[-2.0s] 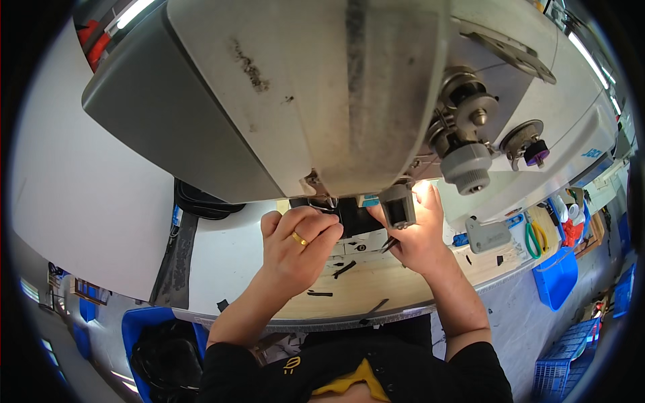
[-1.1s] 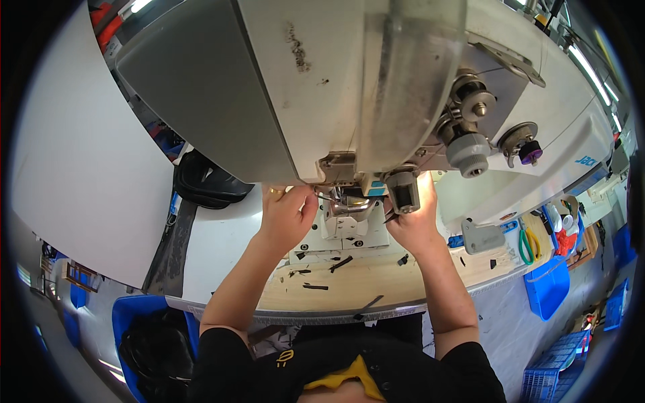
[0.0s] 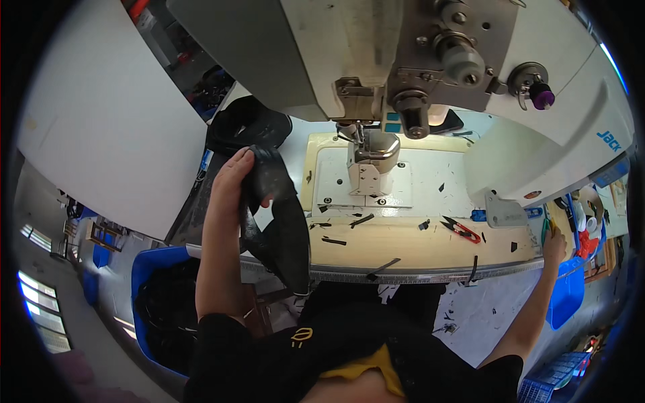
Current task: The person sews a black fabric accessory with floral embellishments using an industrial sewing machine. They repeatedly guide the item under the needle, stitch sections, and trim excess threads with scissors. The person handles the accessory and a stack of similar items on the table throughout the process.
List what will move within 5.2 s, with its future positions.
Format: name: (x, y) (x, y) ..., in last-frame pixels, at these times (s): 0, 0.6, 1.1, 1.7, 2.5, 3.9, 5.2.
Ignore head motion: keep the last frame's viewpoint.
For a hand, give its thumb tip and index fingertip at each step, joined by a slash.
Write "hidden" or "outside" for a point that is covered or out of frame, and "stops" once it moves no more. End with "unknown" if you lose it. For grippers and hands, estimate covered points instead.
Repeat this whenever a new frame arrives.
plain black shoe upper: (279, 220) (331, 242) (296, 248) (264, 227) (274, 241) (307, 205) (300, 240)
green and yellow scissors: (549, 227) (498, 262) (220, 211) (227, 214) (270, 203) (328, 233) (316, 238)
left hand: (248, 149)/(266, 152) (295, 205)/(308, 193) (268, 175)/(267, 168) (306, 220)/(315, 217) (325, 226)/(331, 232) (318, 224)/(322, 213) (305, 203)/(311, 193)
right hand: (552, 232)/(561, 225) (481, 265)/(510, 235) (298, 208)/(271, 175) (301, 220)/(283, 184) (322, 223)/(315, 182) (369, 262)/(370, 220) (345, 265)/(356, 225)

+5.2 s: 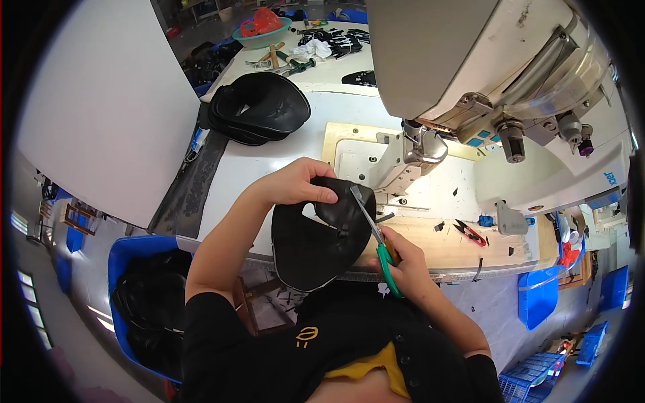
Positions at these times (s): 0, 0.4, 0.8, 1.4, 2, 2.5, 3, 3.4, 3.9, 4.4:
plain black shoe upper: (321, 237) (316, 244) (325, 250) (331, 261) (338, 262) (350, 275) (351, 263) (348, 262) (350, 270) (352, 275)
green and yellow scissors: (380, 243) (379, 237) (384, 243) (398, 251) (396, 253) (401, 259) (416, 233) (402, 251) (393, 262) (394, 265)
left hand: (330, 197)/(333, 186) (283, 217)/(281, 207) (295, 234)/(291, 219) (302, 245)/(297, 232) (317, 253)/(316, 237) (342, 272)/(342, 265) (328, 249)/(328, 236) (319, 242)/(319, 228) (328, 251)/(321, 233) (342, 271)/(333, 251)
right hand: (367, 264)/(381, 224) (378, 262)/(379, 216) (384, 269)/(384, 223) (399, 276)/(396, 230) (399, 273)/(394, 231) (417, 270)/(400, 234) (408, 267)/(411, 219) (407, 268)/(401, 232) (390, 297)/(390, 247) (392, 295)/(387, 249)

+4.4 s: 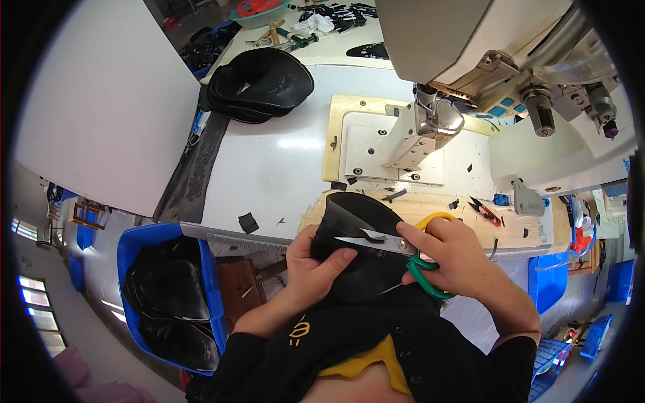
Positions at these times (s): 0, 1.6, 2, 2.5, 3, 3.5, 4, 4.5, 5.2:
plain black shoe upper: (363, 257) (357, 256) (358, 248) (358, 247) (324, 231) (283, 146) (269, 87) (276, 82) (262, 87)
green and yellow scissors: (407, 246) (402, 240) (409, 229) (407, 234) (379, 242) (401, 233) (475, 215) (479, 182) (479, 140)
left hand: (352, 253)/(342, 231) (338, 244)/(328, 225) (335, 240)/(325, 220) (327, 231)/(319, 212) (286, 195)/(281, 189) (243, 88)/(244, 76) (217, 87)/(202, 86) (223, 94)/(208, 97) (224, 100)/(210, 96)
right hand: (405, 278)/(400, 228) (399, 274)/(394, 221) (405, 265)/(404, 215) (403, 264)/(401, 220) (384, 262)/(385, 227) (398, 255)/(401, 222) (466, 234)/(482, 203) (487, 149)/(494, 145) (295, 53)/(297, 47)

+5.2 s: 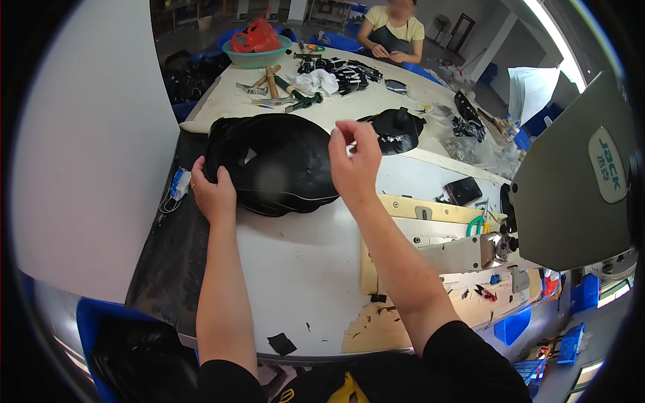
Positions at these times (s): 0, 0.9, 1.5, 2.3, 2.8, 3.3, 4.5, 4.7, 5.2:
plain black shoe upper: (274, 161) (281, 160) (332, 189) stops
green and yellow scissors: (480, 222) (480, 222) (480, 222) (474, 223) (480, 232) (462, 363) hidden hidden hidden
black upper with flower embellishments: (395, 123) (389, 120) (422, 197) (418, 357) (419, 352) (433, 330) (417, 342) stops
black upper with flower embellishments: (385, 145) (378, 143) (380, 235) (413, 220) stops
left hand: (221, 166)/(201, 156) (222, 167)/(210, 162) (294, 169)/(271, 142) (383, 351)/(382, 327) (382, 346)/(382, 333) (396, 323)/(397, 308) (388, 338)/(377, 312) (377, 334)/(371, 309) (386, 332)/(378, 310)
right hand: (340, 137)/(345, 130) (403, 113)/(422, 115) (412, 230)/(442, 206) (467, 233)/(475, 226) (477, 235)/(484, 221) (436, 359)/(414, 348) (404, 364)/(390, 347) (398, 365)/(388, 350) (390, 362)/(382, 347)

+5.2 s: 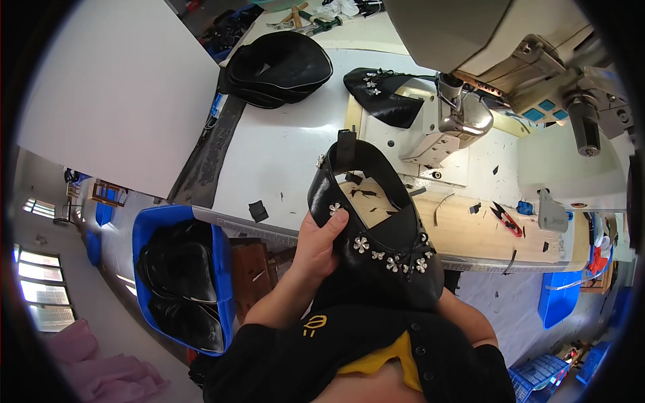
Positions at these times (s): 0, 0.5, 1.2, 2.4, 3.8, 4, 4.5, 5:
green and yellow scissors: hidden hidden (509, 302) (567, 240) stops
black upper with flower embellishments: (375, 232) (377, 234) (378, 210) (375, 215) (465, 188) (466, 188) (459, 182) (457, 181)
left hand: (344, 211)/(346, 189) (337, 204)/(346, 187) (333, 195)/(343, 188) (366, 183)/(369, 171) (422, 148)/(446, 143) (418, 146)/(441, 141) (427, 141)/(440, 127) (435, 129)/(438, 122)
right hand: (383, 276)/(376, 253) (383, 284)/(376, 261) (501, 302)/(514, 285) (481, 242)/(512, 208) (492, 145)/(479, 120) (490, 146)/(483, 119) (490, 135)/(487, 127) (483, 128)/(480, 116)

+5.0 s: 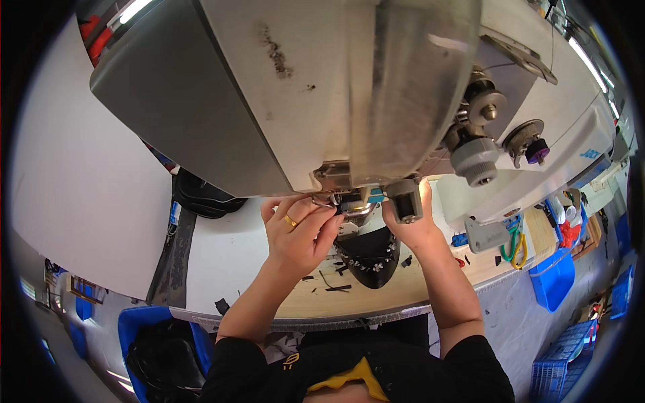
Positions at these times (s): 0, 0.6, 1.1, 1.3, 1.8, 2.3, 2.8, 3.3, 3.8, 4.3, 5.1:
black upper with flower embellishments: (367, 252) (364, 251) (347, 245) (327, 232) (327, 215) (325, 228) (326, 225) (325, 224) (326, 221) (337, 219) (353, 219)
left hand: (336, 217)/(334, 213) (318, 207)/(316, 198) (312, 185)/(312, 176) (307, 209)/(301, 204) (317, 148)/(321, 139) (319, 165)/(327, 154) (307, 198)/(301, 189) (293, 195)/(294, 176) (296, 198)/(307, 193) (296, 209)/(303, 209) (362, 270)/(363, 263)
right hand: (385, 197)/(376, 189) (387, 195)/(380, 191) (377, 210)/(371, 203) (358, 225)/(350, 208) (355, 229)/(348, 210) (354, 229)/(347, 211) (357, 225)/(352, 204) (355, 237)/(354, 217) (345, 256)/(341, 239) (425, 261)/(428, 248) (391, 243)/(381, 218)

